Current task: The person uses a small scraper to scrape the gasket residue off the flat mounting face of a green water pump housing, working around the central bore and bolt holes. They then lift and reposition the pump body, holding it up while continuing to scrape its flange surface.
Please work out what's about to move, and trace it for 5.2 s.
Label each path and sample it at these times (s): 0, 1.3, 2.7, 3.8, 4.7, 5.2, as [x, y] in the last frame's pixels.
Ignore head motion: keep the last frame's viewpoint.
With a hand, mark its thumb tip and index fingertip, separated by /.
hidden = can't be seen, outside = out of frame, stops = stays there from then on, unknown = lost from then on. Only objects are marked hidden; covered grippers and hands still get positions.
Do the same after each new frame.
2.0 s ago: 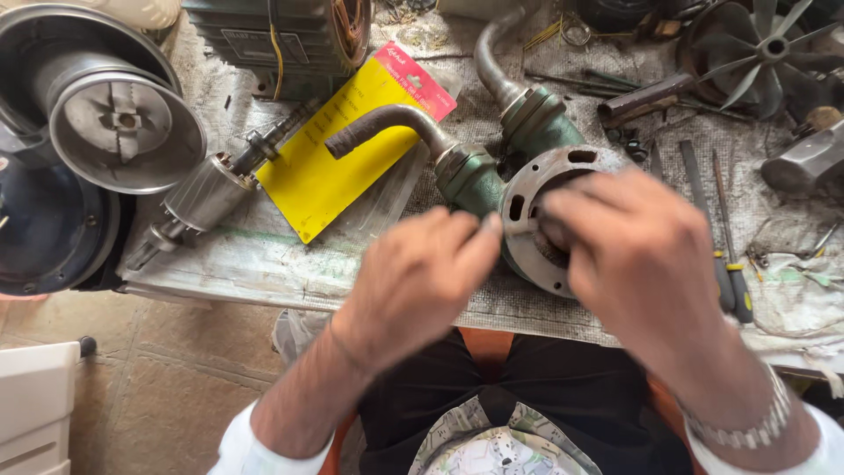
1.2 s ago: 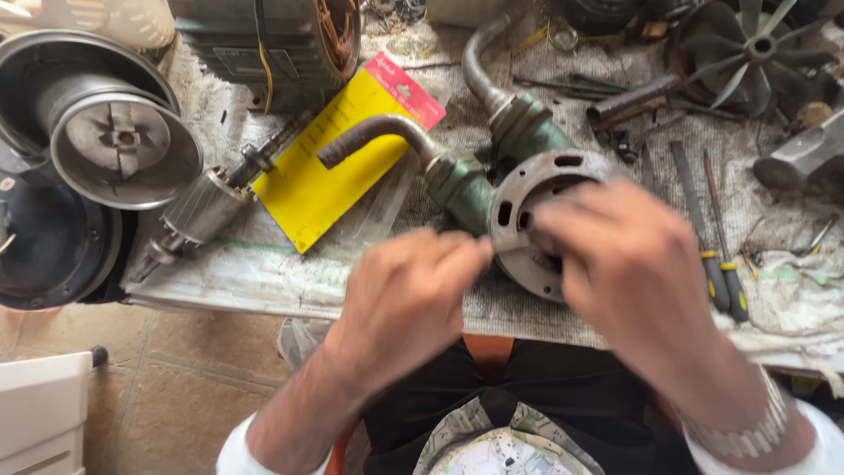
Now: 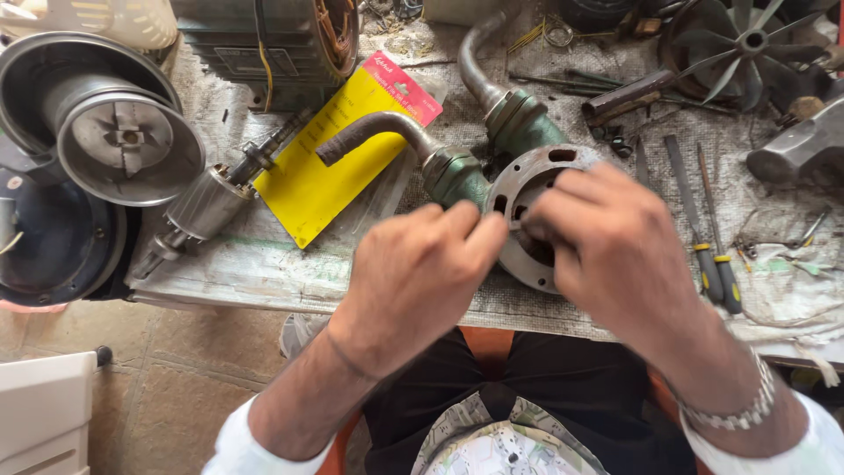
small file scraper with black and yellow handle: [512, 226] [495, 227] [497, 218] [494, 201] [495, 206] [505, 255]
left hand: [471, 247]/[471, 248] [453, 229]/[457, 231] [452, 230]/[456, 228] [451, 227]/[464, 219] [447, 234]/[454, 232] [468, 256]/[472, 256]

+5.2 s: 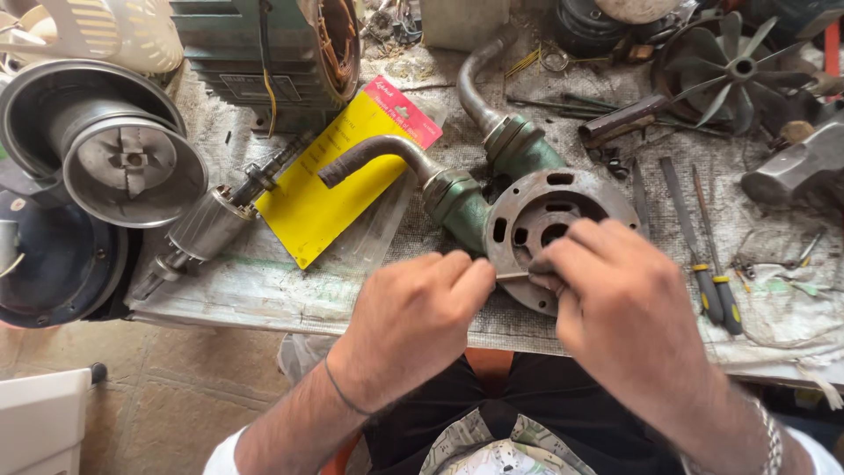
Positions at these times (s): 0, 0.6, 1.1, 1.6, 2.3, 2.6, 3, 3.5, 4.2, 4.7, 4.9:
small file scraper with black and yellow handle: [505, 276] [511, 271] [491, 247] [490, 246] [488, 245] [491, 260] [483, 237] [442, 268] [479, 291] [481, 275] [479, 256]
left hand: [469, 276]/[472, 276] [468, 296]/[475, 292] [458, 257]/[466, 257] [447, 255]/[450, 257] [465, 247]/[446, 232] [469, 261]/[451, 249] [457, 244]/[446, 237] [455, 278]/[446, 248] [538, 329]/[487, 262] [541, 315]/[492, 227] [522, 316]/[495, 219]
right hand: [551, 267]/[539, 248] [556, 262]/[542, 250] [548, 249]/[538, 239] [538, 248]/[538, 235] [535, 234]/[526, 219] [545, 254]/[526, 237] [532, 244]/[521, 228] [581, 276]/[618, 158] [577, 338]/[667, 180] [631, 228]/[623, 200] [638, 231]/[625, 206]

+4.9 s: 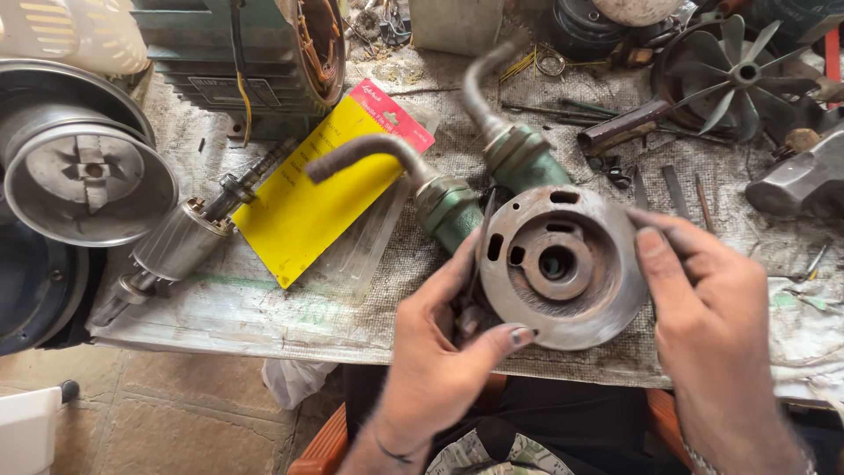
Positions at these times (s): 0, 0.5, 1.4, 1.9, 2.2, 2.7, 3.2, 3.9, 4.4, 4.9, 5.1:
green water pump housing: [533, 222] [509, 225] stops
small file scraper with black and yellow handle: [475, 270] [450, 280] [455, 279] [457, 267] [461, 260] [464, 291] [452, 254] [467, 227] [461, 288] [463, 285] [472, 307]
left hand: [522, 335]/[490, 231] [439, 317]/[443, 258] [412, 305]/[414, 306] [420, 288]/[421, 291] [417, 281]/[422, 285] [410, 300]/[419, 303] [399, 289]/[410, 284] [424, 243]/[433, 237] [408, 310]/[419, 308] [435, 339]/[439, 336] [447, 344]/[451, 331]
right hand: [640, 242]/[624, 216] [613, 280]/[627, 234] [517, 283]/[501, 265] [510, 279]/[495, 264] [519, 280]/[504, 268] [514, 281]/[496, 268] [504, 269]/[488, 256] [527, 263]/[518, 253] [507, 288]/[499, 273] [524, 300]/[492, 270] [532, 301]/[493, 272]

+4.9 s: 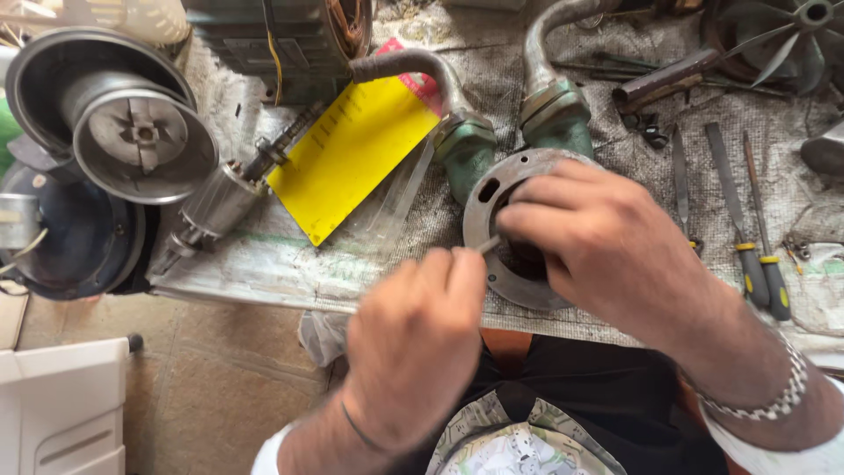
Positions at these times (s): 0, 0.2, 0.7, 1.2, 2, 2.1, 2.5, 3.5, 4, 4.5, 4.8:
small file scraper with black and yellow handle: [485, 247] [493, 268] [495, 267] [488, 265] [481, 210] [485, 256] [482, 244] [492, 210] [451, 237] [521, 288] [536, 294]
left hand: [456, 298]/[460, 294] [467, 302]/[471, 290] [470, 304]/[472, 285] [463, 301]/[476, 260] [451, 234]/[454, 234] [463, 253]/[470, 241] [433, 256]/[439, 249] [433, 214]/[435, 214] [414, 264]/[419, 249] [479, 334]/[495, 294] [500, 337]/[514, 298]
right hand: [546, 263]/[514, 231] [555, 264]/[516, 234] [565, 267]/[528, 240] [551, 257]/[517, 234] [549, 234]/[522, 210] [551, 247]/[520, 222] [544, 236]/[516, 215] [540, 228]/[543, 216] [616, 283]/[627, 268] [588, 280]/[562, 256] [603, 278]/[598, 255]

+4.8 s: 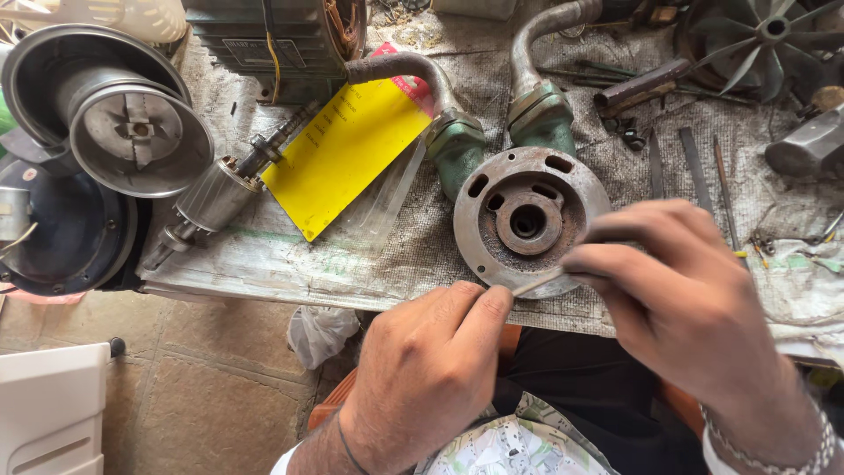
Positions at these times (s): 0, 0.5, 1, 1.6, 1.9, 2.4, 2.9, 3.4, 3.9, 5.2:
small file scraper with black and yellow handle: [524, 288] [617, 296] [632, 316] [602, 281] [591, 196] [575, 164] [586, 188] [587, 183] [593, 187] [614, 210]
left hand: [489, 330]/[502, 291] [603, 336]/[597, 311] [559, 280]/[565, 226] [547, 275]/[575, 253] [540, 213]/[554, 201] [540, 205]/[553, 184] [558, 200]/[558, 192] [552, 183]/[514, 80] [550, 198]/[574, 184] [565, 216]/[573, 207]
right hand: [587, 273]/[581, 250] [624, 314]/[683, 255] [637, 289]/[624, 247] [619, 302]/[605, 265] [635, 203]/[618, 179] [641, 186]/[595, 166] [640, 184]/[596, 167] [640, 195]/[610, 171] [645, 198]/[615, 179] [656, 200]/[647, 186]

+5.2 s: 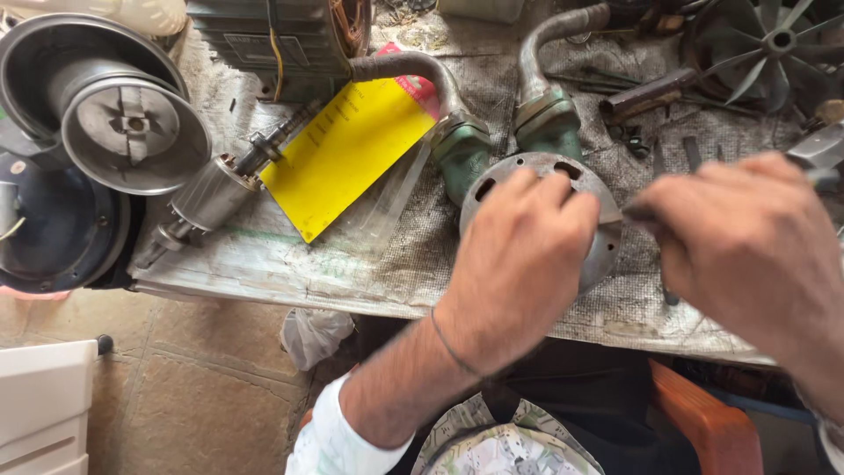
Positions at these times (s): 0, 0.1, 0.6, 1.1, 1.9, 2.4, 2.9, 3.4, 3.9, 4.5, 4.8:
small file scraper with black and yellow handle: [617, 218] [617, 180] [608, 207] [610, 202] [613, 254] [613, 226] [621, 247] [617, 201] [611, 221] [618, 250] [612, 263]
left hand: [568, 222]/[576, 214] [574, 203]/[581, 196] [578, 220]/[572, 213] [552, 228]/[563, 223] [547, 241]/[571, 230] [551, 242]/[555, 235] [556, 228]/[573, 230] [555, 222]/[561, 219] [562, 224]/[572, 212] [568, 244]/[578, 237] [567, 253]/[571, 254]
right hand: [658, 209]/[650, 194] [650, 196]/[656, 190] [647, 205]/[644, 199] [650, 220]/[658, 222] [652, 249]/[656, 248] [649, 252]/[650, 251] [656, 253]/[649, 240] [649, 218]/[657, 213] [649, 216]/[648, 200] [656, 239]/[627, 223] [664, 283]/[632, 259]

